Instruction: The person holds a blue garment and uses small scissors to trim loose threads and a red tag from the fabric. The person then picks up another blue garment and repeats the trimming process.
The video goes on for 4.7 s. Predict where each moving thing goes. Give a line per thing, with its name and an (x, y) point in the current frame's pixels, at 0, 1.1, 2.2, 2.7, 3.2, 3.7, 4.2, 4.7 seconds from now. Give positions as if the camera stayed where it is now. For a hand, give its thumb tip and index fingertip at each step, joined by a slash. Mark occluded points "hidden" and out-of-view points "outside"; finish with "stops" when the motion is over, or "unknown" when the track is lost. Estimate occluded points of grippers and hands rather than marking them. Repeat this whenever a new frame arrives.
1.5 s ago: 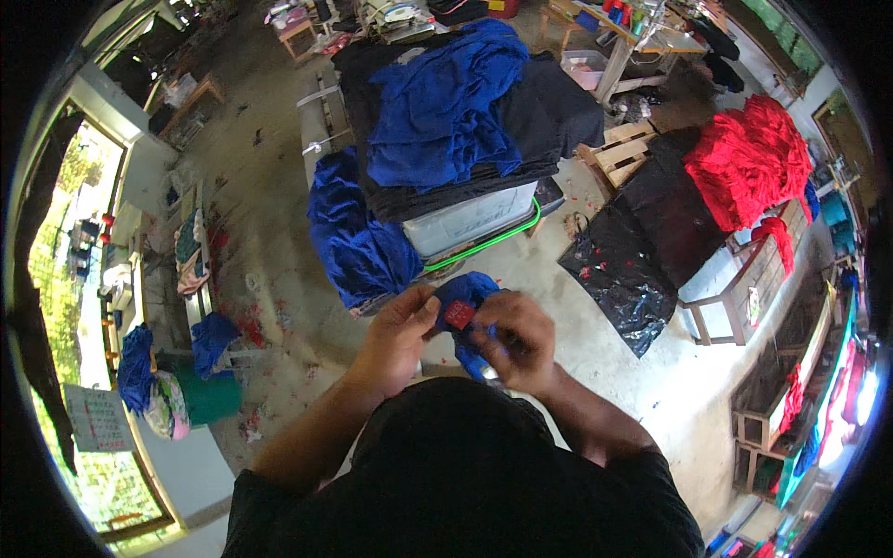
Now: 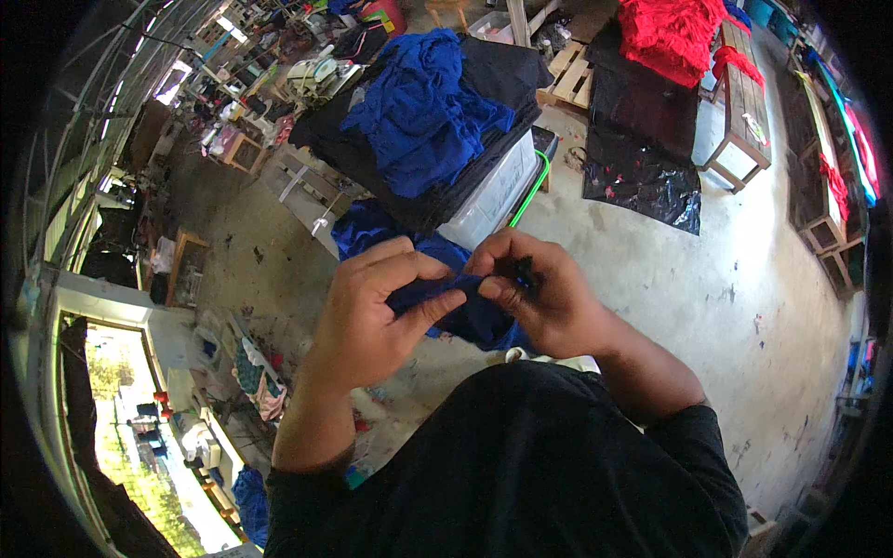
blue garment: (472, 307) (489, 276) (493, 268) (492, 272) (465, 307) (494, 295) (498, 283) (501, 280)
small black scissors: (523, 278) (488, 296) (484, 287) (485, 290) (524, 286) (546, 271) (494, 321) (489, 317)
red tag: hidden (457, 296) (460, 303) (468, 316) (482, 319) (485, 303) (482, 300) (479, 297)
left hand: (456, 294)/(444, 276) (450, 284)/(461, 275) (455, 302)/(463, 283) (458, 312)/(463, 293) (466, 308)/(465, 297) (457, 300)/(459, 297) stops
right hand: (480, 286)/(480, 270) (490, 307)/(481, 317) (492, 295)/(488, 327) (504, 279)/(501, 322) (488, 304)/(485, 297) (515, 281)/(509, 275) (512, 301)/(472, 343) (507, 298)/(465, 337)

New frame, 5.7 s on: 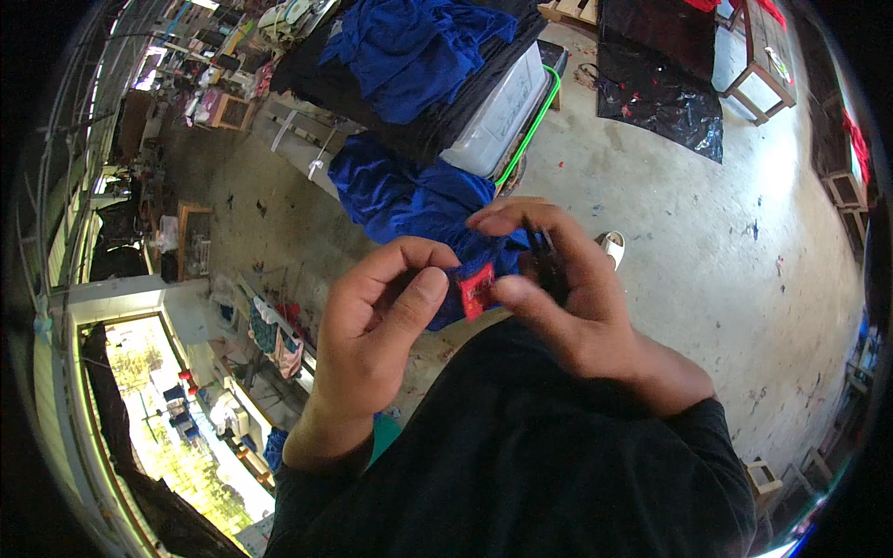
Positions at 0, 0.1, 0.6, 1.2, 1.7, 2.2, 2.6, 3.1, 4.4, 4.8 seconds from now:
blue garment: (481, 258) (487, 262) (510, 266) (508, 258) (505, 245) (503, 247) (480, 249) (463, 262) (510, 256) (519, 263)
small black scissors: (546, 262) (540, 263) (549, 306) (514, 300) (509, 292) (519, 299) (546, 273) (524, 264) (506, 301) (520, 305)
red tag: (476, 292) (465, 303) (474, 298) (470, 290) (466, 283) (474, 278) (469, 274) hidden (473, 301) (477, 303)
left hand: (438, 274)/(447, 265) (443, 275)/(451, 264) (463, 298)/(459, 287) (462, 301)/(463, 289) (457, 289)/(456, 278) (458, 279)/(459, 271) (455, 281)/(453, 271) (458, 283)/(453, 271) (463, 307)/(461, 291) (472, 313)/(473, 297)
right hand: (501, 283)/(496, 248) (487, 295)/(490, 252) (554, 312)/(517, 299) (506, 329)/(501, 324) (502, 318)/(493, 311) (499, 308)/(486, 298) (487, 291)/(499, 262) (488, 271)/(497, 250) (500, 319)/(490, 344) (503, 329)/(498, 345)

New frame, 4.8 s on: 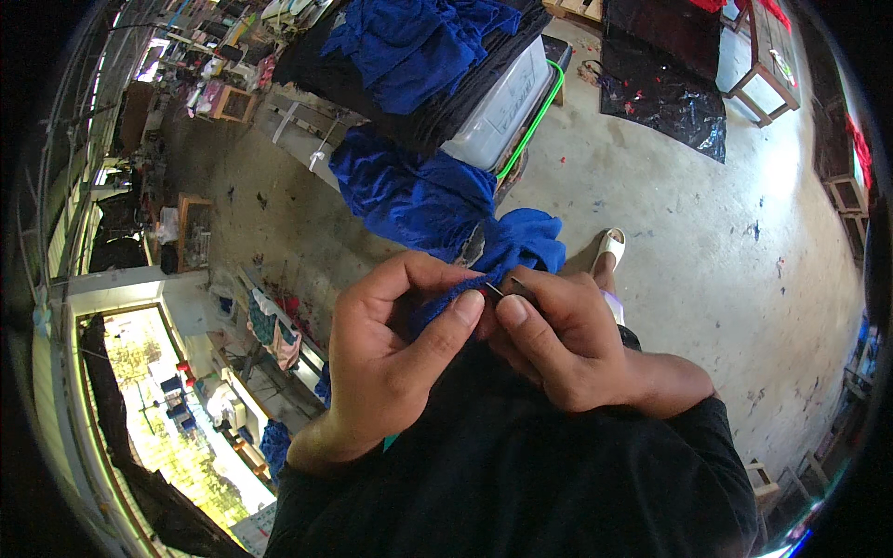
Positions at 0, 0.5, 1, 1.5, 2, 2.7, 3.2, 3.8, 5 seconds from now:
blue garment: (511, 248) (506, 250) (492, 249) (494, 262) (510, 276) (500, 271) (503, 271) (507, 282) (525, 241)
small black scissors: (512, 292) (515, 304) (559, 301) (553, 264) (617, 171) (537, 295) (515, 309) (529, 284) (549, 160)
red tag: (467, 288) (472, 291) (475, 293) (477, 295) (479, 297) (480, 335) (457, 342) (411, 283) hidden
left hand: (461, 298)/(464, 282) (458, 301)/(457, 283) (464, 297)/(458, 281) (478, 293)/(463, 281) (469, 292)/(465, 288) (440, 290)/(451, 297) (443, 310)/(442, 296) (427, 286)/(418, 269) (528, 246)/(512, 227)
right hand: (493, 316)/(490, 334) (495, 319)/(495, 317) (486, 306)/(508, 277) (521, 277)/(521, 265) (585, 172)/(581, 147) (483, 338)/(485, 316) (469, 356)/(471, 333) (484, 322)/(489, 310) (544, 192)/(489, 159)

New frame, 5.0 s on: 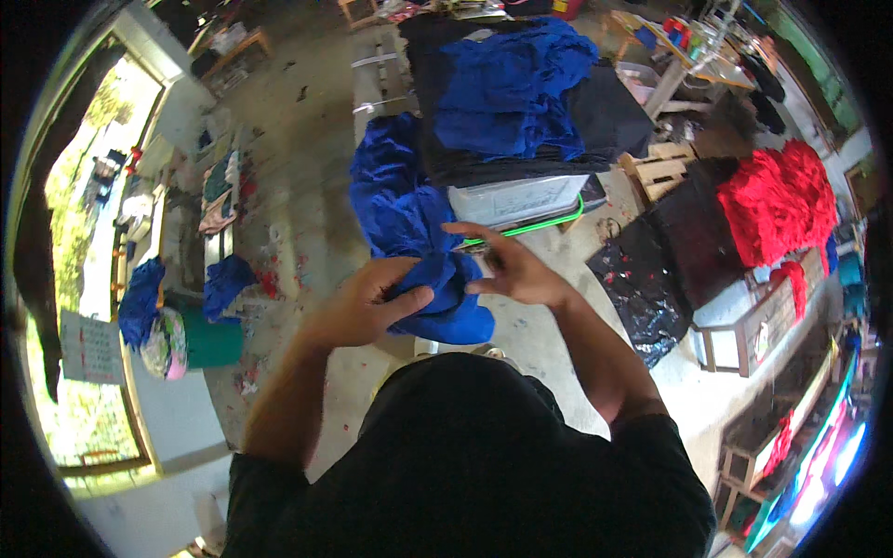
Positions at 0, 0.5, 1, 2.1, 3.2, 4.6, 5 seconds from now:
blue garment: (441, 297) (382, 293) (339, 171) (396, 191) stops
blue garment: (509, 95) (509, 95) (509, 95) (509, 95) (509, 95) (499, 93) (481, 67)
small black scissors: (495, 261) hidden hidden hidden hidden hidden (480, 40)
red tag: hidden hidden hidden (269, 301) (159, 246) hidden hidden
left hand: (431, 295)/(434, 278) (275, 344)/(270, 337) (228, 140)/(224, 139) (276, 294)/(278, 289) (158, 247)/(160, 247) (273, 204)/(286, 214) (381, 158)/(394, 170)
right hand: (474, 276)/(461, 227) (402, 258)/(391, 229) (353, 46)/(355, 30) (517, 290)/(521, 292) (293, 242)/(302, 244) (527, 99)/(544, 101) (450, 45)/(456, 49)

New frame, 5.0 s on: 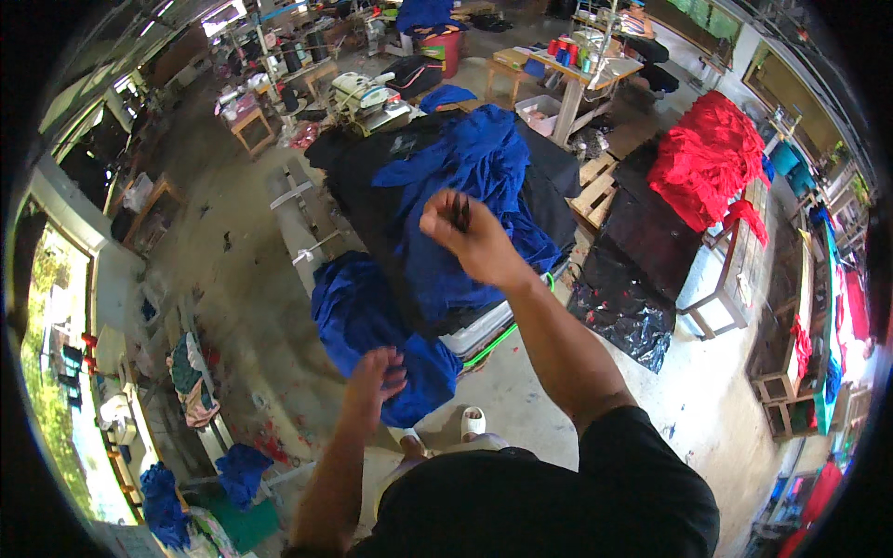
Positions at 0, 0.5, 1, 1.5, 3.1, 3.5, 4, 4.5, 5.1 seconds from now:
blue garment: (453, 230) (442, 296) (428, 301) (434, 342) outside outside (501, 537) (416, 540) (371, 472)
small black scissors: (458, 213) (501, 410) (510, 431) (478, 386) (672, 550) (691, 550) (664, 511) outside (430, 508)
small clear sticker: hidden hidden hidden hidden hidden hidden outside (435, 522) (384, 475)
left hand: (378, 354)/(391, 355) (424, 281)/(393, 261) (392, 212)/(394, 222) (404, 389)/(421, 365) outside outside outside (444, 552)/(442, 541) (366, 482)/(378, 470)
right hand: (427, 231)/(432, 231) (477, 414)/(480, 404) (504, 419)/(513, 417) (460, 376)/(450, 364) (646, 551)/(657, 527) outside/(655, 544) (628, 515)/(635, 506) outside (398, 498)/(406, 487)

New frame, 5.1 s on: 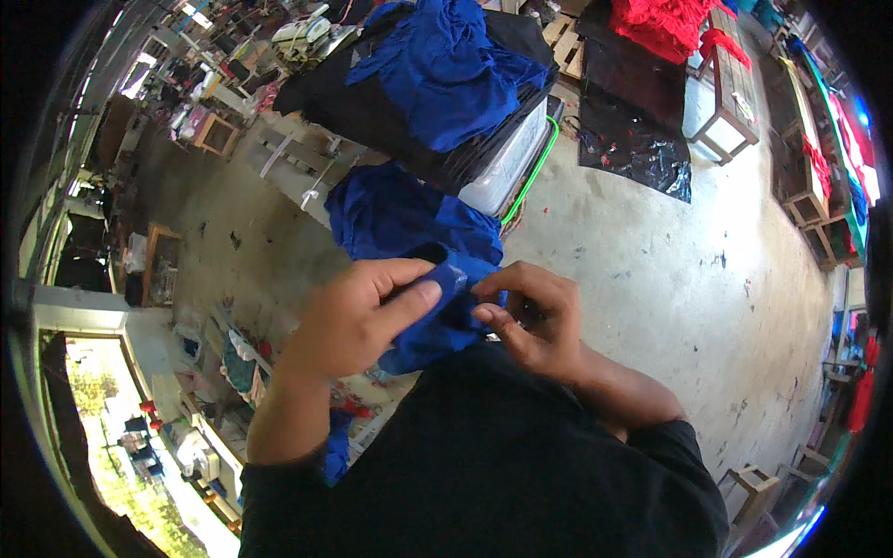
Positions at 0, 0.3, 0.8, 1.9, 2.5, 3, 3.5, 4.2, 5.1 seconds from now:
blue garment: (440, 310) (488, 265) (551, 205) (523, 220) (502, 228) (476, 265) (421, 319) (480, 311) (511, 246)
small black scissors: (522, 307) (549, 237) (581, 182) (546, 171) (506, 170) (494, 212) (523, 238) (594, 215) (670, 281)
small clear sticker: (452, 279) (492, 224) (538, 187) hidden hidden hidden hidden hidden hidden
left hand: (433, 291)/(445, 282) (484, 266)/(482, 231) (540, 233)/(526, 188) (493, 228)/(500, 231) (509, 261)/(503, 258) (463, 282)/(476, 267) (377, 349)/(415, 316) (410, 346)/(432, 330) (402, 350)/(437, 333)
right hand: (480, 309)/(484, 287) (502, 237)/(505, 228) (544, 190)/(546, 191) (526, 182)/(525, 187) (498, 171)/(504, 163) (481, 232)/(469, 246) (485, 289)/(483, 271) (562, 266)/(552, 252) (618, 228)/(630, 235)

